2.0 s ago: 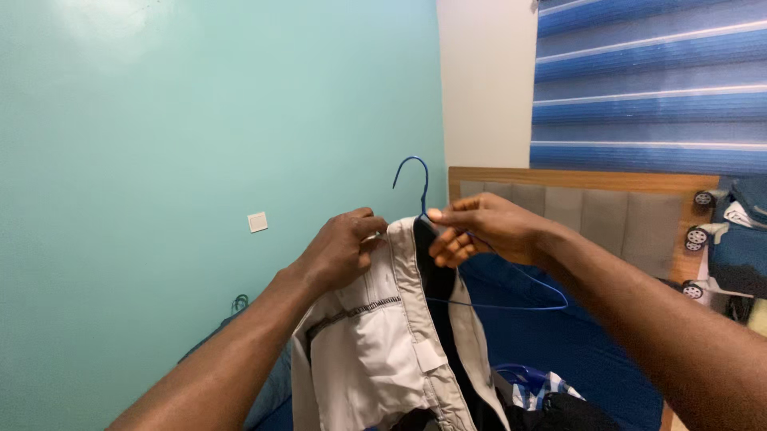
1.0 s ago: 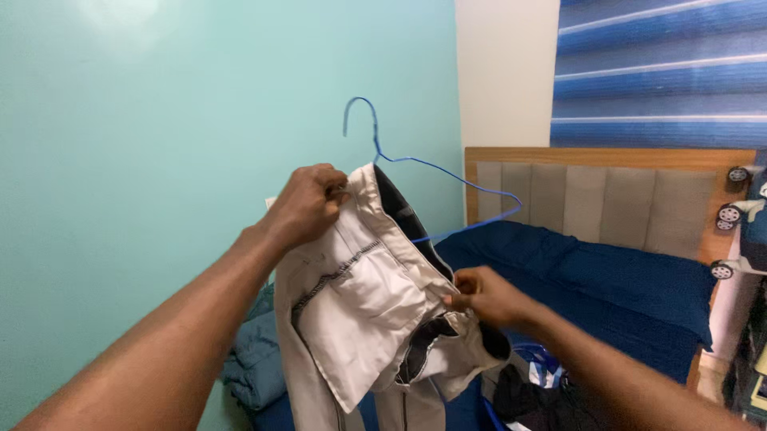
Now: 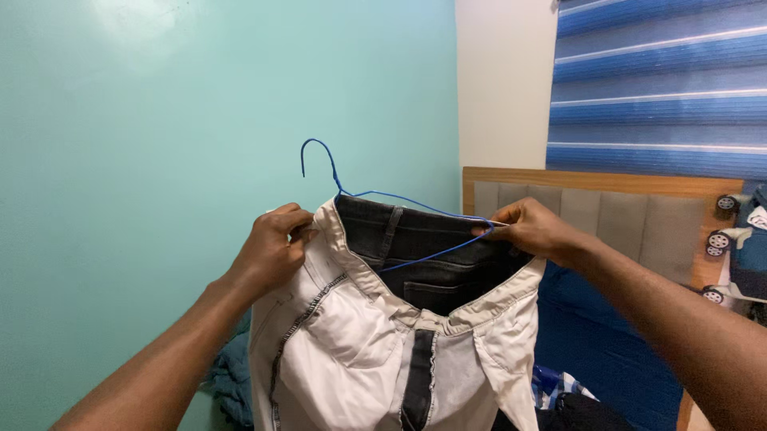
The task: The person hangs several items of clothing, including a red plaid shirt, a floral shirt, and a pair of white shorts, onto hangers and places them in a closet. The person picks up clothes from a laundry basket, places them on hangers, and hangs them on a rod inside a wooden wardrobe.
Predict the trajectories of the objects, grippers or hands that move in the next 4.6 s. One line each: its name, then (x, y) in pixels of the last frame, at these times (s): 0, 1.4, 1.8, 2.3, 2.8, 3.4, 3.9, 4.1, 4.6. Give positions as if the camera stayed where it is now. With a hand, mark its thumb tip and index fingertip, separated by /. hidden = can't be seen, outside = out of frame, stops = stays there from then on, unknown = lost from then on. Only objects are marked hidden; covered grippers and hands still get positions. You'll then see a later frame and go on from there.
white inside-out trousers: (395, 329) (404, 337) (410, 345) (395, 353) (416, 330) (422, 351) (413, 361) (411, 356) (426, 365)
blue wire hanger: (366, 210) (379, 230) (403, 252) (408, 244) (426, 246) (419, 256) (423, 259) (418, 259) (427, 284)
left hand: (309, 231)/(311, 240) (330, 254)/(341, 246) (344, 276)/(357, 270) (359, 263)/(361, 255) (343, 228)/(350, 231) (424, 244)/(419, 252) (402, 227)/(411, 236) (399, 223)/(407, 231) (405, 230)/(419, 246)
right hand: (481, 234)/(482, 240) (480, 225)/(491, 234) (472, 226)/(482, 232) (428, 246)/(429, 240) (429, 230)/(435, 234) (420, 242)/(422, 244) (421, 235)/(432, 217) (424, 228)/(423, 220) (418, 230)/(439, 247)

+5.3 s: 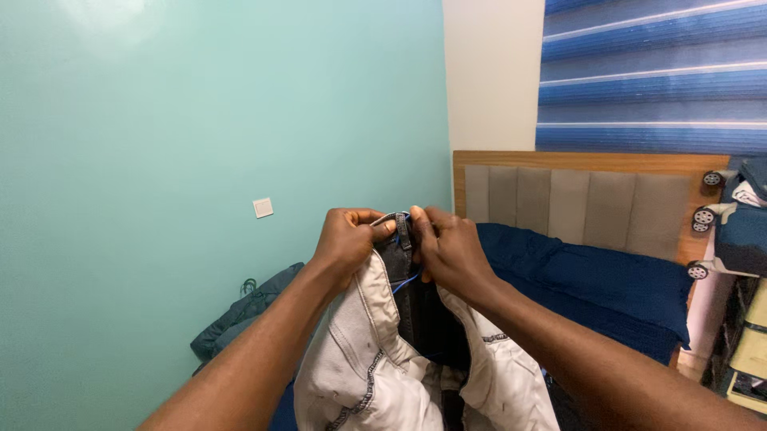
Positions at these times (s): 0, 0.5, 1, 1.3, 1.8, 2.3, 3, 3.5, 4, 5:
white inside-out trousers: (413, 347) (402, 350) (401, 346) (404, 345) (407, 342) (411, 323) (336, 304) (289, 321) (121, 403) hidden
blue wire hanger: (405, 278) (391, 266) (394, 252) (401, 251) (405, 242) (397, 180) (292, 181) (192, 183) outside hidden
left hand: (394, 223)/(400, 223) (389, 234)/(392, 231) (390, 254)/(398, 239) (398, 245)/(404, 238) (398, 266)/(390, 242) (376, 259)/(355, 263) (238, 222)/(219, 236) (167, 252)/(112, 268) outside unknown
right hand: (408, 214)/(411, 235) (403, 240)/(403, 233) (405, 228)/(395, 213) (399, 217)/(401, 217) (397, 198)/(402, 202) (396, 156)/(405, 163) (367, 213)/(377, 221) (303, 203)/(324, 214) (195, 253)/(230, 251) unknown

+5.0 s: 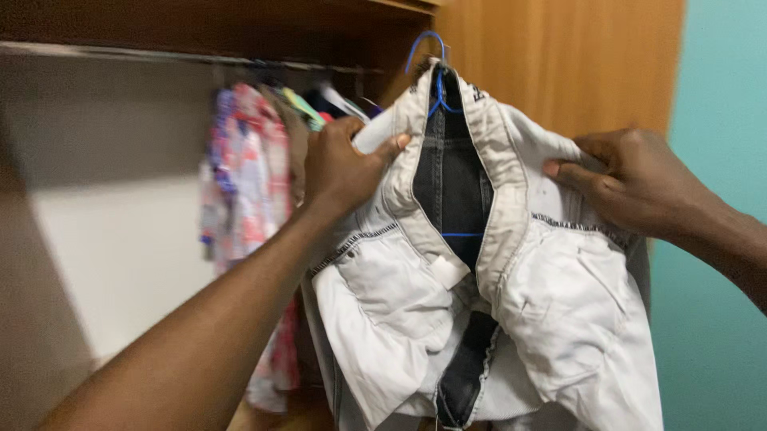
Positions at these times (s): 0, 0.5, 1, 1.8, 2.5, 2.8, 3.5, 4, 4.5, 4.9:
white inside-out trousers: (473, 263) (341, 262) (266, 241) (204, 206) (205, 219) (209, 224) (242, 211) (231, 206) (217, 193) (217, 193)
blue wire hanger: (440, 105) (269, 98) (194, 86) (170, 80) (152, 76) (170, 79) hidden hidden hidden hidden
left hand: (405, 141)/(376, 143) (253, 157)/(200, 150) (188, 140)/(143, 139) (190, 117)/(173, 120) (208, 117)/(190, 124) (221, 128)/(206, 126) (269, 134)/(262, 132) (287, 153)/(249, 138) (324, 151)/(296, 123) (402, 148)/(390, 134)
right hand: (546, 172)/(566, 174) (377, 151)/(385, 161) (290, 127)/(296, 128) (219, 112)/(229, 112) (216, 122)/(229, 145) (261, 144)/(259, 118) (287, 141)/(281, 124) (293, 161)/(288, 135) (339, 159)/(338, 135) (427, 156)/(423, 127)

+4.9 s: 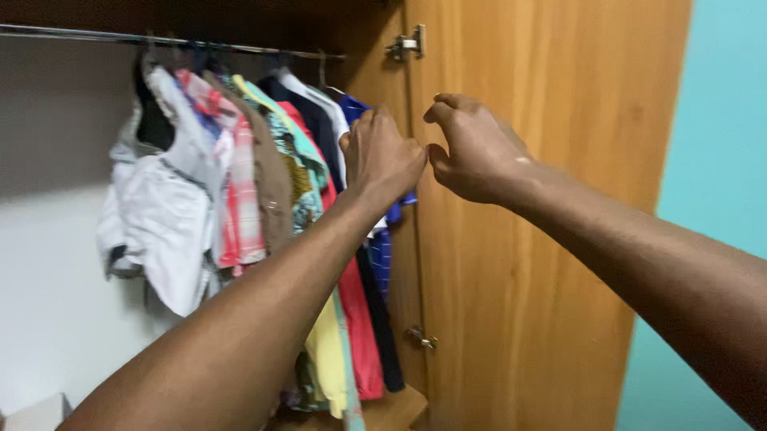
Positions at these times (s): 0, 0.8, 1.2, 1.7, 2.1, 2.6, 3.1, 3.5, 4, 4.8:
left hand: (407, 140)/(390, 122) outside outside unknown
right hand: (439, 150)/(433, 114) outside outside unknown

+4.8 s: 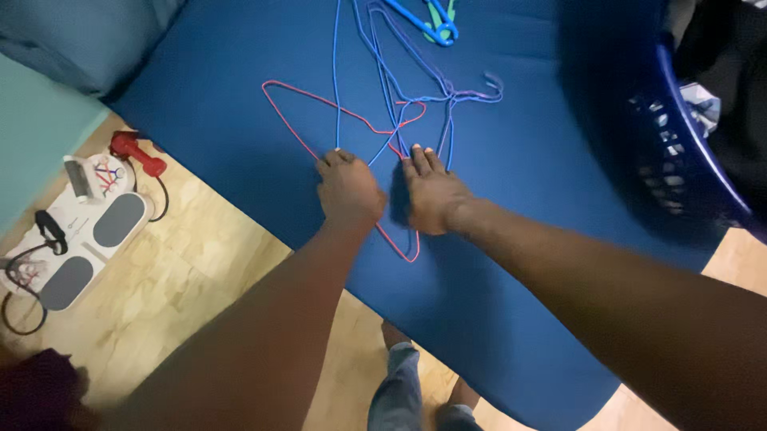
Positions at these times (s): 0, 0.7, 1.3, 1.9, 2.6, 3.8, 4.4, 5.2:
blue wire hanger: (366, 96) (344, 83) (349, 76) (353, 86) (363, 95) (349, 73) (398, 142) outside
purple wire hanger: (419, 96) (419, 96) (436, 100) (448, 92) (467, 96) (455, 159) (454, 195) (454, 195)
left hand: (375, 188)/(340, 152) (379, 179)/(340, 163) (392, 178)/(368, 169) (381, 208)/(360, 195) (383, 208)/(373, 209) (368, 208)/(352, 196) (431, 227)/(411, 202) (461, 100)/(454, 111)
right hand: (413, 216)/(410, 153) (425, 218)/(402, 157) (409, 125)/(408, 120) (434, 89)/(473, 85) (475, 82)/(481, 76) (489, 146)/(504, 127) (483, 44)/(457, 77) (660, 73)/(650, 123)

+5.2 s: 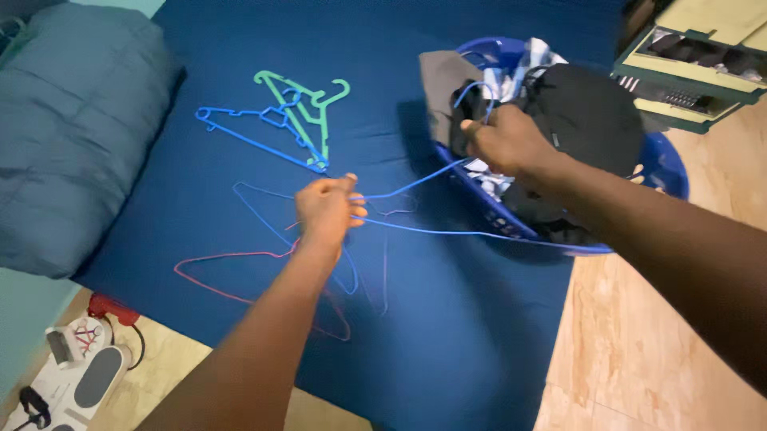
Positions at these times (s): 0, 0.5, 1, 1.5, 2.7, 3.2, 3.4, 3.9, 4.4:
blue wire hanger: (467, 198) (574, 213) (586, 214) (579, 213) (633, 238) (696, 250) (667, 291) hidden hidden
black garment: (575, 132) (575, 132) (575, 132) (575, 132) (558, 219) (592, 234) (628, 291) (592, 316) (413, 280)
left hand: (352, 178)/(353, 187) (488, 189)/(482, 195) (497, 187)/(491, 191) (503, 186)/(495, 184) (506, 115)/(516, 109) (523, 36)/(516, 30) (478, 1)/outside outside outside
right hand: (463, 128)/(477, 157) (569, 139)/(593, 152) (551, 175)/(579, 157) (558, 152)/(566, 159) (622, 218)/(599, 143) outside/(738, 118) outside unknown

